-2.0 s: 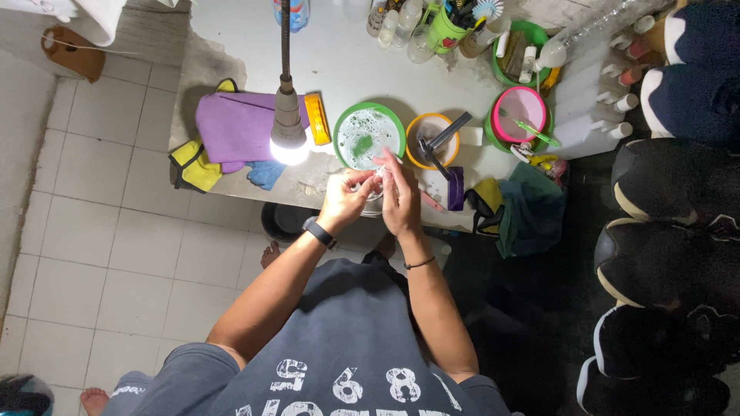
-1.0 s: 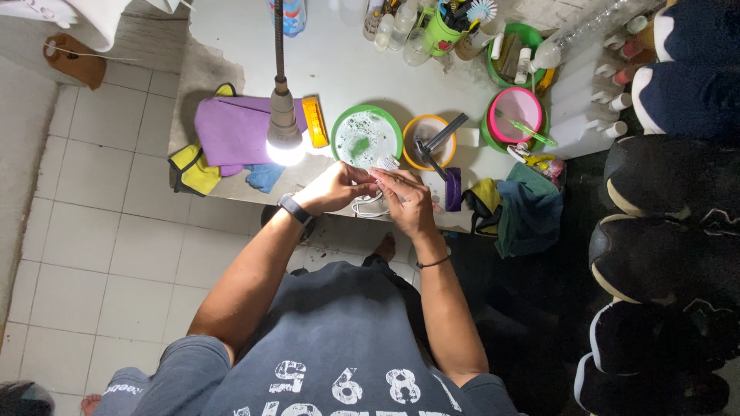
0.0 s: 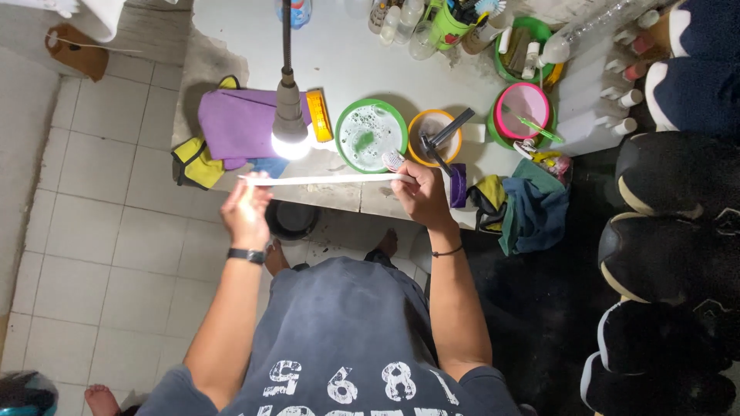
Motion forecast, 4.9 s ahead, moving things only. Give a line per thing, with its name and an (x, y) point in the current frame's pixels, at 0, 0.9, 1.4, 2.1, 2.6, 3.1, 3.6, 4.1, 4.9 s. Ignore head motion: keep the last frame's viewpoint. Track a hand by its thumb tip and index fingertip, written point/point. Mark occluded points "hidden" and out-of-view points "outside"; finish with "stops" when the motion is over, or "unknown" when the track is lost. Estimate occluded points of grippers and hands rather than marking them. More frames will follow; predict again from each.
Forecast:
white shoelaces: (330, 179) (355, 188) (366, 192) (355, 189) (356, 190) (353, 193) (348, 195) (344, 193) (359, 190)
pink scrub brush: (409, 174) (423, 190) (412, 179) (414, 211) (411, 216) (403, 209) (389, 211) (378, 204) (400, 209)
left hand: (248, 182)/(254, 173) (402, 187)/(410, 169) (328, 183)/(324, 175) (323, 202)/(321, 197) stops
right hand: (393, 182)/(397, 187) (370, 196)/(375, 186) (409, 207)/(413, 199) (406, 205)/(408, 207) (401, 209)/(401, 208) (389, 190)/(395, 205) (361, 184)/(383, 196) (347, 180)/(363, 196) (368, 182)/(389, 194)

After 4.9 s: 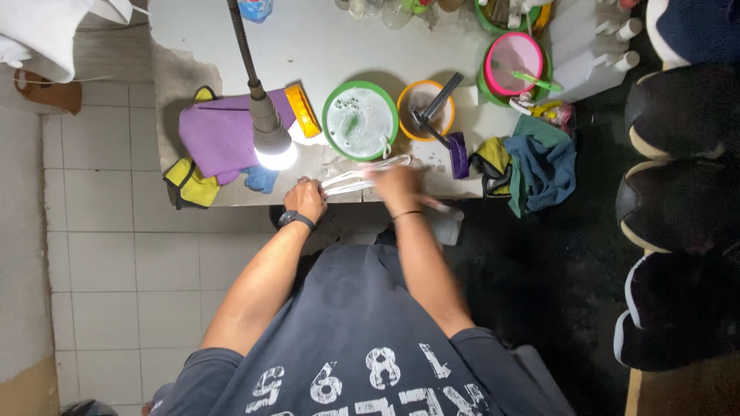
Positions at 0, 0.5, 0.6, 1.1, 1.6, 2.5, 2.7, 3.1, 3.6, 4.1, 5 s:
pink scrub brush: (402, 191) (384, 194) (394, 195) (420, 191) (432, 195) (427, 201) (426, 189) (443, 188) (415, 188) (400, 189) (394, 194)
right hand: (366, 169)/(389, 177) (351, 177)/(369, 186) (366, 176)/(382, 184) (394, 169)/(411, 179) (411, 171)/(430, 184) (406, 181)/(418, 196) (410, 168)/(416, 187) (423, 164)/(434, 183) (390, 165)/(399, 184) (370, 170)/(387, 181) (365, 178)/(383, 188)

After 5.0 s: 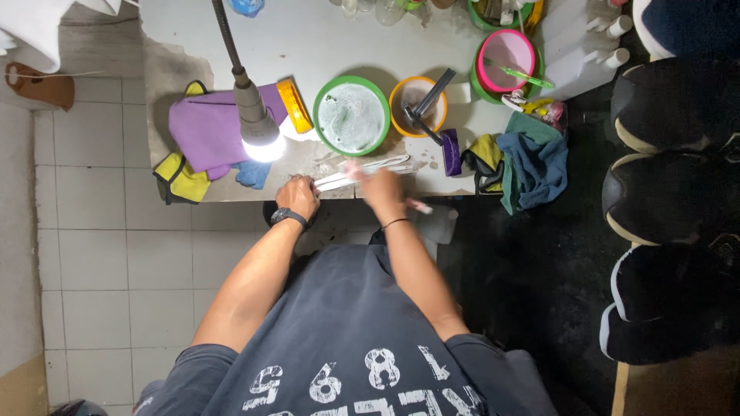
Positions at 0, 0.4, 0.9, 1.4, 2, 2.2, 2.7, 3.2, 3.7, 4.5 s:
pink scrub brush: (385, 190) (399, 187) (373, 198) (389, 197) (446, 193) (391, 198) (385, 197) (408, 189) (436, 186) (414, 187)
right hand: (355, 173)/(374, 183) (371, 164)/(382, 181) (346, 185)/(364, 195) (367, 182)/(378, 200) (427, 163)/(442, 177) (364, 182)/(373, 196) (354, 182)/(366, 195) (382, 166)/(397, 179) (414, 166)/(431, 178) (386, 168)/(406, 178)

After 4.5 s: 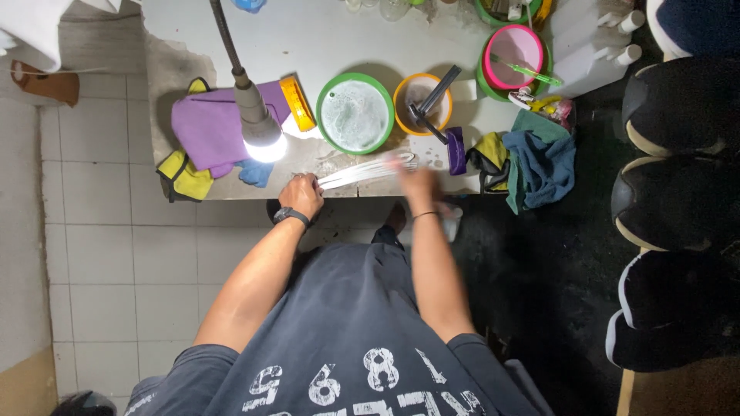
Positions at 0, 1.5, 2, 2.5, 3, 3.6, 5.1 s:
pink scrub brush: (419, 187) (418, 181) (392, 194) (392, 197) (419, 188) (440, 181) (388, 193)
right hand: (391, 167)/(411, 177) (397, 162)/(407, 181) (364, 176)/(376, 192) (361, 183)/(380, 193) (391, 166)/(407, 183) (416, 151)/(431, 174) (356, 177)/(374, 188)

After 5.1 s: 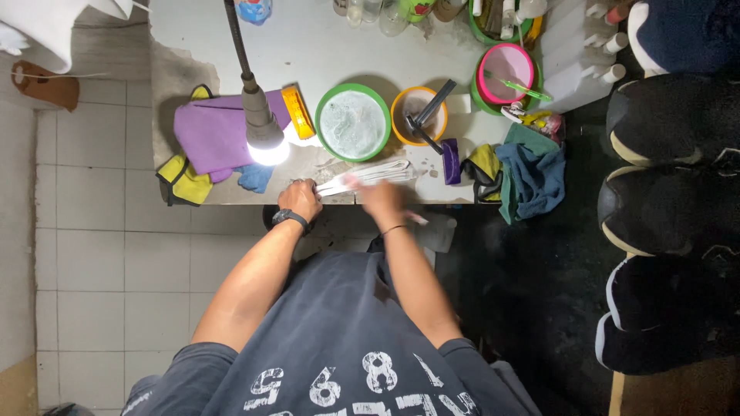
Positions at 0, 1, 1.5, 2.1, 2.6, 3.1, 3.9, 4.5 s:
white shoelaces: (368, 176) (363, 178) (365, 176) (361, 179) (368, 178) (424, 170) (365, 182) (367, 177)
pink scrub brush: (384, 200) (438, 205) (446, 204) (394, 196) (440, 208) (466, 213) (423, 210) (382, 195)
left hand: (319, 197)/(313, 192) (318, 197)/(312, 194) (318, 197)/(312, 192) (317, 197)/(311, 194) (314, 200)/(315, 195) (422, 172)/(411, 168) (322, 204)/(319, 193) (321, 202)/(317, 202)
right hand: (353, 185)/(370, 195) (414, 181)/(429, 201) (428, 181)/(447, 187) (369, 173)/(380, 192) (426, 187)/(431, 209) (456, 195)/(457, 218) (399, 191)/(410, 212) (354, 179)/(367, 194)

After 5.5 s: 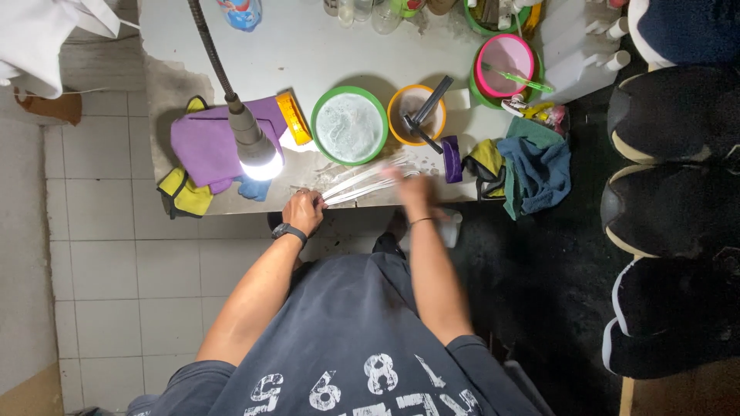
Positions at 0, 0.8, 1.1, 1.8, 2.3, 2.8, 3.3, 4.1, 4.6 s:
pink scrub brush: (414, 193) (391, 200) (403, 192) (442, 190) (446, 194) (414, 198) (391, 210) (386, 197) (387, 199)
right hand: (387, 170)/(406, 189) (362, 183)/(377, 197) (375, 173)/(388, 189) (422, 164)/(436, 180) (418, 172)/(432, 188) (386, 177)/(394, 196) (361, 195)/(373, 205) (354, 181)/(371, 191) (351, 186)/(375, 188)

